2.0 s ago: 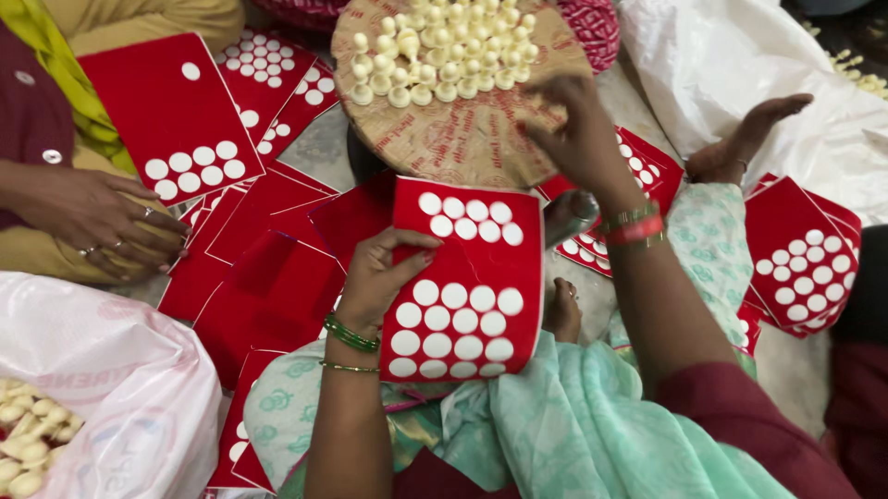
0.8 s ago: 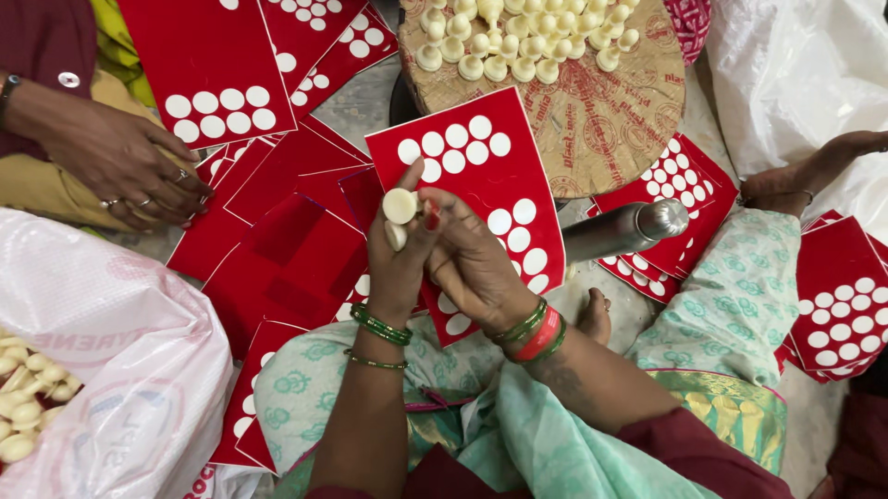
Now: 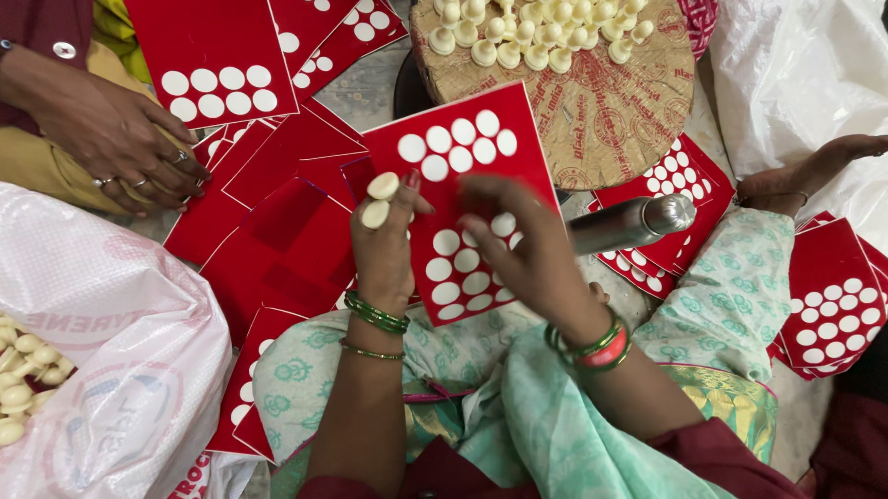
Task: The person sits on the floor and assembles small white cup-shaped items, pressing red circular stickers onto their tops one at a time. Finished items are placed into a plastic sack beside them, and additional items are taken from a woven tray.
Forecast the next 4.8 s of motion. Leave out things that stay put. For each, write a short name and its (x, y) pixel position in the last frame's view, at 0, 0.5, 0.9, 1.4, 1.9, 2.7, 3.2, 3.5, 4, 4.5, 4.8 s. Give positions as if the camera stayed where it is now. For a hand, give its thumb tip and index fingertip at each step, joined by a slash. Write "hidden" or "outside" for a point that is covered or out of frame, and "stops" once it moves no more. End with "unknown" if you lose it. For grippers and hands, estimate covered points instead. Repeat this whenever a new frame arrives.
red sticker sheet with white circles: (466, 201) (501, 251) (490, 245) (485, 278) (477, 298) (470, 298) (468, 295) (466, 296) (465, 297) (466, 292) (468, 303)
pair of cream chess pawns: (379, 200) (429, 226) (424, 225) (413, 240) (422, 251) (424, 247) (440, 240) (444, 241) (447, 242) (439, 242) (449, 257)
round red sticker: hidden hidden hidden hidden hidden (489, 234) (497, 215) (455, 226) (456, 227) (448, 228) (461, 243)
left hand: (410, 177)/(420, 205) (468, 232)/(462, 215) (463, 225)/(451, 208) (461, 234)/(450, 211) (469, 249)/(460, 225) (469, 244)/(461, 223) (467, 237)/(460, 226) (465, 245)/(465, 228) (470, 247)/(472, 228) (467, 245)/(458, 232) (483, 259)/(471, 232)
right hand: (468, 223)/(472, 175) (523, 163)/(531, 167) (486, 213)/(495, 169) (474, 244)/(473, 207) (494, 238)/(491, 229) (497, 240)/(490, 229) (503, 226)/(513, 218) (465, 239)/(479, 237) (464, 241)/(474, 237) (483, 272)/(465, 241) (462, 258)/(454, 235)

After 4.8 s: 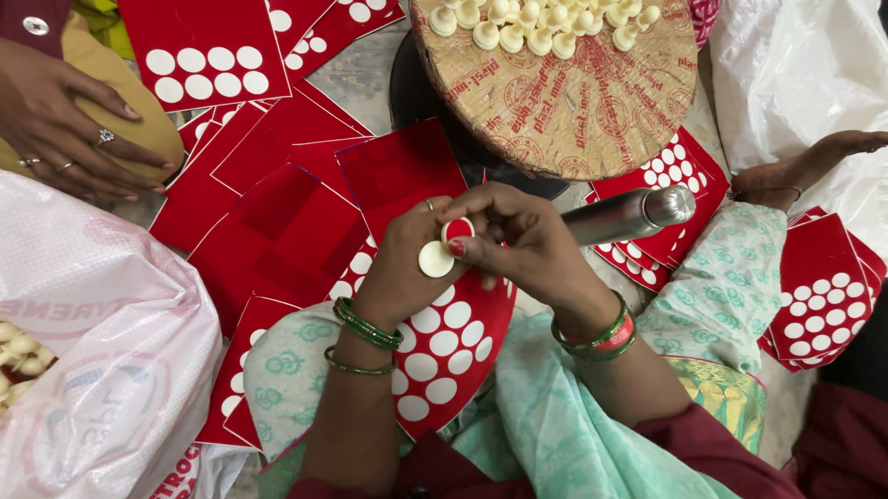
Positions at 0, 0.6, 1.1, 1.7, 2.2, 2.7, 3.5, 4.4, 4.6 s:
red sticker sheet with white circles: (463, 294) (482, 283) (465, 252) (464, 281) (467, 289) (463, 284) (452, 300) stops
pair of cream chess pawns: (445, 247) (406, 241) (406, 227) (425, 238) (425, 238) (426, 239) (437, 222) stops
round red sticker: (458, 233) (413, 225) (414, 212) (435, 224) (436, 225) (437, 227) (445, 207) stops
round red sticker: hidden hidden hidden hidden hidden (476, 226) (430, 236) stops
left hand: (480, 249)/(468, 221) (459, 239)/(450, 227) (450, 222)/(434, 214) (457, 239)/(452, 216) (464, 238)/(458, 224) (466, 241)/(458, 229) (464, 230)/(453, 216) (462, 235)/(451, 217) (457, 237)/(450, 217)
right hand: (459, 248)/(451, 225) (507, 177)/(507, 157) (487, 205)/(508, 175) (467, 243)/(461, 212) (482, 228)/(474, 223) (486, 229)/(477, 224) (439, 250)/(449, 240) stops

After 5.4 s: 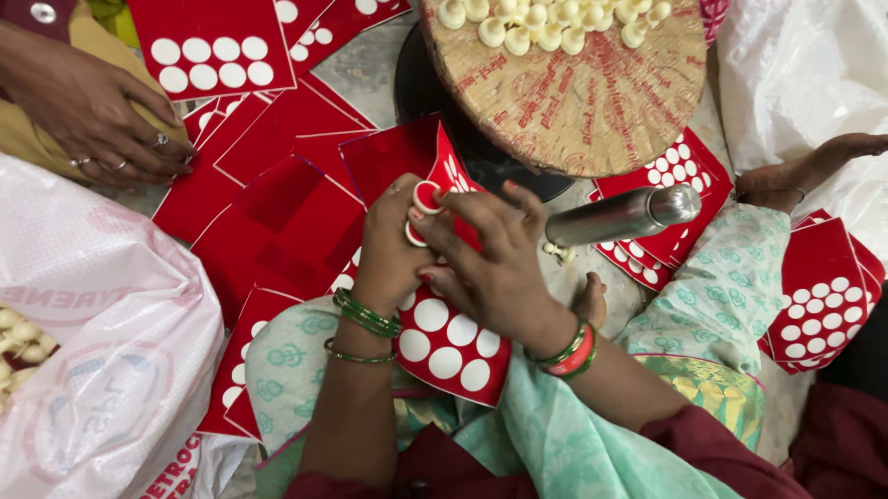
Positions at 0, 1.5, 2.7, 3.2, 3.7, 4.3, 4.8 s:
red sticker sheet with white circles: (451, 305) (479, 226) (481, 208) (484, 154) (485, 163) (462, 177) (461, 210)
pair of cream chess pawns: hidden hidden (601, 28) (406, 166) (393, 191) (406, 190) (394, 192)
left hand: (449, 215)/(436, 210) outside (444, 206)/(456, 186) (430, 183)/(438, 164) (425, 174)/(447, 158) (441, 178)/(436, 170) (443, 183)/(423, 190)
right hand: (420, 272)/(415, 221) (529, 232)/(537, 208) (602, 18)/(610, 4) (434, 167)/(432, 157) (441, 207)/(440, 184) (454, 197)/(466, 150) (455, 208)/(473, 152)

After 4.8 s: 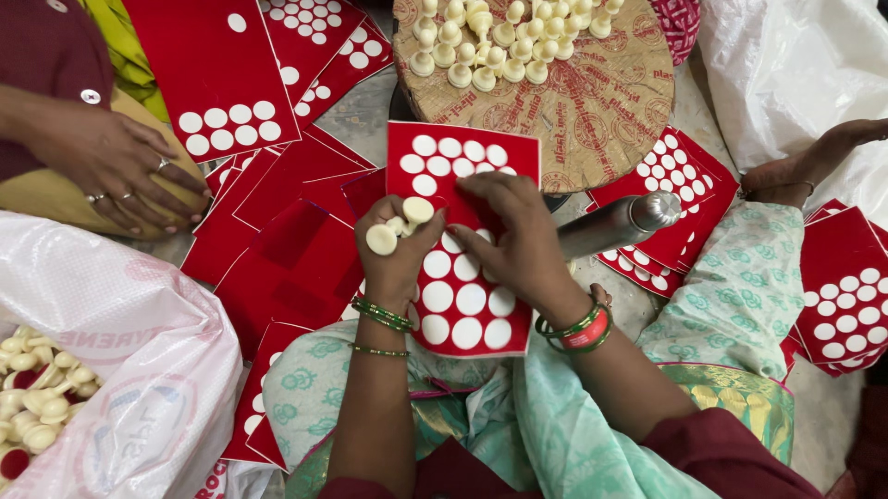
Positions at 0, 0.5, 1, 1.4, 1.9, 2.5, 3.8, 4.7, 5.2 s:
red sticker sheet with white circles: (461, 236) (492, 234) (486, 250) (475, 236) (476, 283) (467, 298) (468, 286) (472, 277) (479, 259)
pair of cream chess pawns: (398, 225) (407, 241) (410, 255) (403, 256) (388, 270) (405, 277) (436, 271) (437, 273) (381, 267)
round red sticker: hidden hidden hidden hidden hidden (481, 253) (447, 257) (449, 265) (392, 256)
left hand: (443, 211)/(425, 220) (457, 229)/(434, 244) (464, 248)/(433, 260) (455, 236)/(422, 259) (453, 247)/(414, 272) (469, 267)/(427, 283) (474, 263)/(458, 255) (477, 256)/(446, 262) (447, 240)/(399, 261)
right hand: (454, 234)/(465, 181) (510, 191)/(532, 124) (509, 190)/(516, 153) (505, 192)/(523, 135) (473, 268)/(467, 237) (492, 252)/(486, 251) (453, 279)/(463, 266) (474, 234)/(473, 231) (530, 222)/(553, 169)

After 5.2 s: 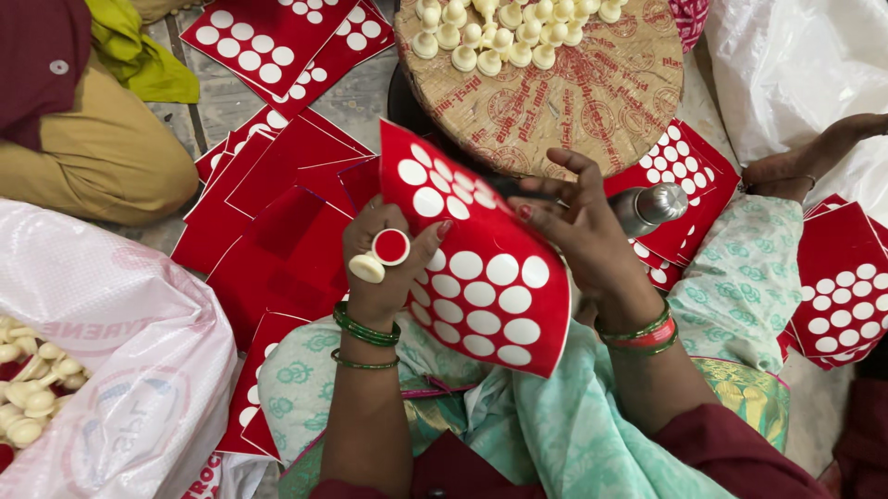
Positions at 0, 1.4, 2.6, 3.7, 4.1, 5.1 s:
red sticker sheet with white circles: (479, 249) (454, 226) (478, 268) (453, 314) (454, 309) (481, 296)
pair of cream chess pawns: (379, 256) (410, 261) (430, 261) (430, 251) (442, 265) (407, 288)
round red sticker: (390, 245) (424, 250) (443, 253) hidden hidden (422, 285)
round red sticker: hidden hidden (502, 218) (429, 253) (442, 266) (387, 292)
left hand: (446, 230)/(397, 251) (460, 246)/(424, 255) (463, 258)/(432, 258) (447, 254)/(438, 246) (459, 268)/(449, 244) (470, 294)/(420, 289)
right hand: (531, 213)/(554, 158) (468, 259)/(458, 227) (517, 217)/(511, 208) (435, 268)/(435, 261) (443, 275)/(442, 246) (490, 196)/(476, 157)

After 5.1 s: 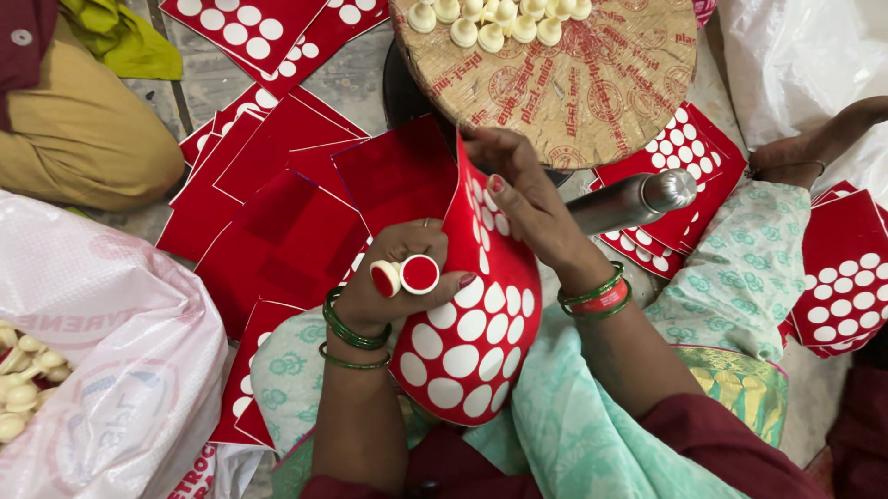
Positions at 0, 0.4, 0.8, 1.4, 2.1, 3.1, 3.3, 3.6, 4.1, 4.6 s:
red sticker sheet with white circles: (479, 284) (504, 276) (524, 291) (597, 357) (562, 333) (516, 248) (498, 264) (483, 299) stops
pair of cream chess pawns: (404, 276) (271, 230) hidden hidden hidden hidden hidden hidden hidden hidden
bunch of cream chess pawns: hidden hidden hidden outside (419, 158) (423, 279) (425, 276) (429, 281) (441, 283) (440, 281)
round red sticker: (419, 273) (283, 218) hidden hidden hidden hidden hidden hidden hidden hidden
left hand: (468, 282)/(417, 277) (292, 216)/(299, 211) unknown
right hand: (490, 181)/(476, 139) (548, 158)/(554, 147) (586, 189)/(592, 175) (653, 252)/(664, 237) (625, 230)/(641, 214) (524, 148)/(547, 127) (509, 194)/(524, 152) (477, 274)/(469, 228) (478, 275)/(469, 238) (486, 245)/(482, 233)

